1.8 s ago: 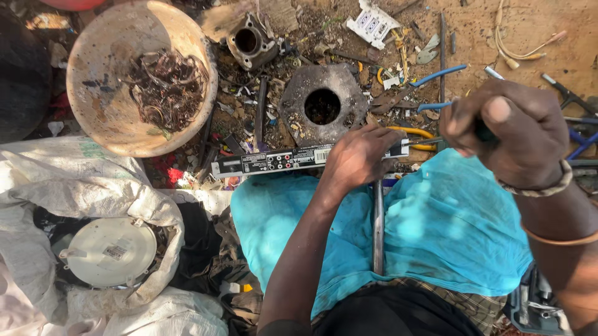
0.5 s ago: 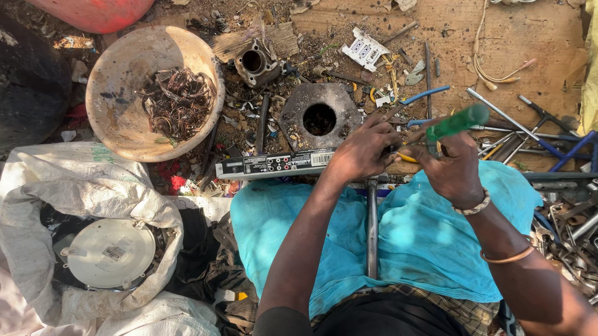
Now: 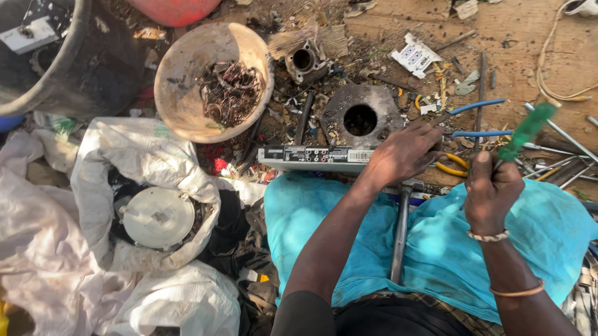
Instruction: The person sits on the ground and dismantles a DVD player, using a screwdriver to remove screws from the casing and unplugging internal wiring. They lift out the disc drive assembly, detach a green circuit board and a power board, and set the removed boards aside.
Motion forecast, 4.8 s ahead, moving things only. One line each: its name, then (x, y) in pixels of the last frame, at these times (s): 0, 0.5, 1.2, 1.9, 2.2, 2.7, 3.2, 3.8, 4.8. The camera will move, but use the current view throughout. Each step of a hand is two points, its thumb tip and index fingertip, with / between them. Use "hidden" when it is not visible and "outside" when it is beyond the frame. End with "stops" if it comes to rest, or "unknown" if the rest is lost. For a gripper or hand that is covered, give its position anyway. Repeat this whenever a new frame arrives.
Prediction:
silver DVD player chassis: (348, 157) (360, 147) (342, 149) (345, 150) (345, 150) (345, 149) (345, 153) (344, 149) (347, 147)
grey metal DVD player cover: (336, 168) (359, 162) (331, 160) (347, 163) (348, 164) (348, 164) (346, 165) (348, 163) (351, 161)
green screwdriver with silver shaft: (505, 154) (507, 153) (511, 152) (381, 137) (349, 137) (332, 140) (313, 130) hidden (347, 125)
left hand: (442, 156)/(434, 142) (198, 188)/(191, 182) (394, 161)/(406, 128) (334, 162)/(341, 138) (335, 160)/(348, 144) (339, 161)/(347, 146) (342, 163)/(345, 139) (344, 161)/(349, 143) (343, 158)/(349, 139)
right hand: (475, 152)/(473, 159) (435, 151)/(430, 153) (501, 154)/(505, 141) (389, 141)/(415, 110) (356, 143)/(373, 111) (338, 155)/(349, 124) (324, 101)/(343, 129) (340, 117)/(349, 146) (388, 59)/(369, 105)

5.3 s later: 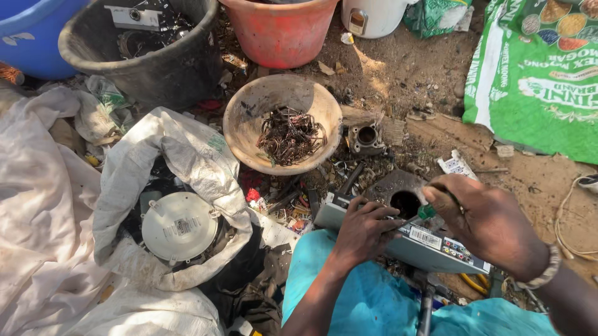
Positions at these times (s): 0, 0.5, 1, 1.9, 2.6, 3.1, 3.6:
silver DVD player chassis: (404, 235) (402, 233) (392, 230) (395, 230) (404, 231) (402, 228) (406, 232)
green screwdriver with silver shaft: (426, 213) (453, 224) (449, 239) (437, 232) (420, 218) hidden hidden
left hand: (397, 236)/(402, 224) (406, 243)/(406, 228) (408, 244)/(407, 233) (405, 237)/(402, 228) (401, 232)/(395, 220) stops
right hand: (429, 196)/(435, 197) (453, 226)/(466, 234) (489, 268)/(464, 238) (460, 256)/(444, 232) (433, 218)/(455, 213) (440, 229)/(443, 216) (420, 222)/(404, 204)

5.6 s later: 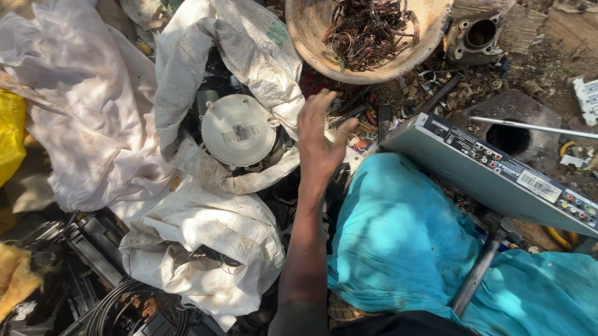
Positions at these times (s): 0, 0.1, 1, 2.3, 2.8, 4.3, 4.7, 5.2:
silver DVD player chassis: (500, 171) (507, 173) (505, 172) (507, 170) (511, 173) (500, 174) (489, 177) (463, 170)
grey metal DVD player cover: (486, 187) (492, 188) (488, 188) (493, 186) (497, 189) (477, 179) (477, 190) (454, 183)
green screwdriver with silver shaft: hidden (562, 137) (508, 104) (512, 83) (472, 85) (502, 71) outside outside
left hand: (359, 123)/(327, 88) (422, 155)/(402, 101) (455, 149)/(451, 114) (469, 141)/(451, 114) (456, 129)/(444, 114) (433, 123)/(432, 112) (372, 118)/(367, 108) (371, 136)/(354, 115)

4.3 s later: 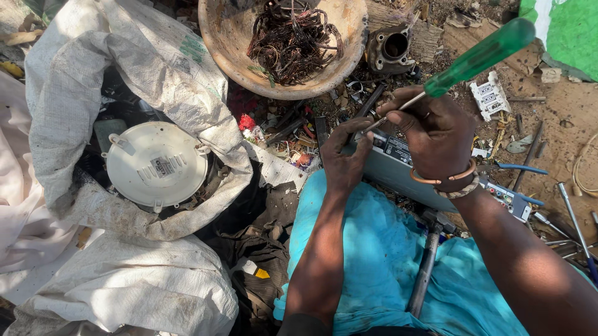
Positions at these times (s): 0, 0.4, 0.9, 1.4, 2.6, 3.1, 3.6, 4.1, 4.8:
silver DVD player chassis: (435, 177) (426, 176) (405, 174) (412, 180) (435, 129) (423, 116) stops
grey metal DVD player cover: (416, 185) (419, 190) (399, 187) (391, 189) hidden hidden hidden hidden hidden
green screwdriver with silver shaft: (432, 90) (573, 169) (564, 204) (567, 210) (556, 211) (527, 227) stops
green screwdriver with yellowish shaft: hidden hidden hidden hidden hidden hidden hidden (589, 237) (552, 168)
left hand: (370, 135)/(367, 124) (312, 136)/(305, 125) (313, 153)/(292, 132) (352, 159)/(337, 138) (431, 208)/(441, 170) (443, 181)/(436, 133) (443, 180)/(435, 132) (452, 174)/(440, 133) (458, 174)/(450, 136)
right hand: (390, 110)/(394, 95) (534, 177)/(532, 187) (496, 197)/(490, 204) (494, 205)/(470, 199) (489, 203)/(487, 199) (496, 207)/(491, 205) (515, 253)/(506, 239) (579, 247)/(582, 240) (540, 165)/(565, 166)

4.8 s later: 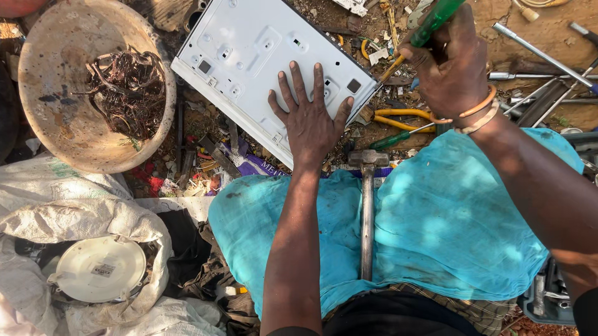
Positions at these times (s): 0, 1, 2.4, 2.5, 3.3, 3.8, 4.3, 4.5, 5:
silver DVD player chassis: (273, 73) (273, 76) (210, 131) (217, 145) (241, 188) (252, 181) (237, 164) (227, 149) (219, 153)
grey metal DVD player cover: hidden hidden (278, 77) (278, 77) (354, 127) (390, 140) (429, 121) (445, 113) (507, 78)
green screwdriver with yellowish shaft: (416, 42) (426, 101) (400, 135) (404, 142) hidden hidden (393, 151) stops
left hand: (350, 101)/(316, 67) (350, 100)/(316, 65) (281, 189)/(267, 188) (281, 196)/(265, 197) (292, 246)/(286, 248) (185, 196)/(185, 193) (189, 215)/(192, 212) (195, 196)/(195, 193) (202, 200)/(201, 201)
right hand: (403, 47)/(427, 30) (447, 114)/(431, 119) (402, 153)/(407, 131) (403, 147)/(407, 135) (419, 174)/(413, 148) (470, 179)/(465, 154) unknown

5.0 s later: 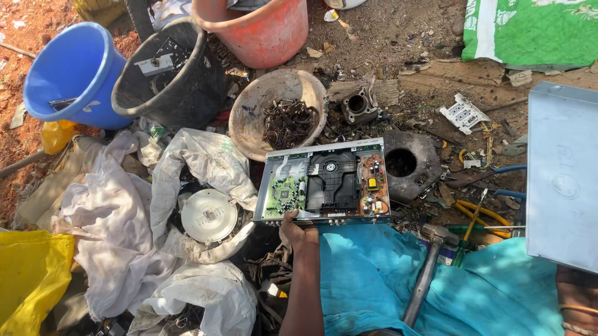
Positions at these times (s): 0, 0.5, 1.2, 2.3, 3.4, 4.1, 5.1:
silver DVD player chassis: (323, 183) (322, 184) (330, 156) (326, 170) (346, 196) (399, 162) (392, 164)
grey metal DVD player cover: (570, 177) (562, 179) (541, 177) (553, 181) hidden hidden hidden
left hand: (295, 208)/(292, 210) (295, 208)/(292, 211) (300, 193)/(299, 196) (300, 201)/(297, 202) (307, 228)/(306, 228) (352, 166)/(348, 165) (348, 158)/(333, 167)
right hand: (579, 273)/(578, 247) (580, 273)/(578, 247) (597, 271)/(594, 241) (594, 261)/(591, 235) unknown

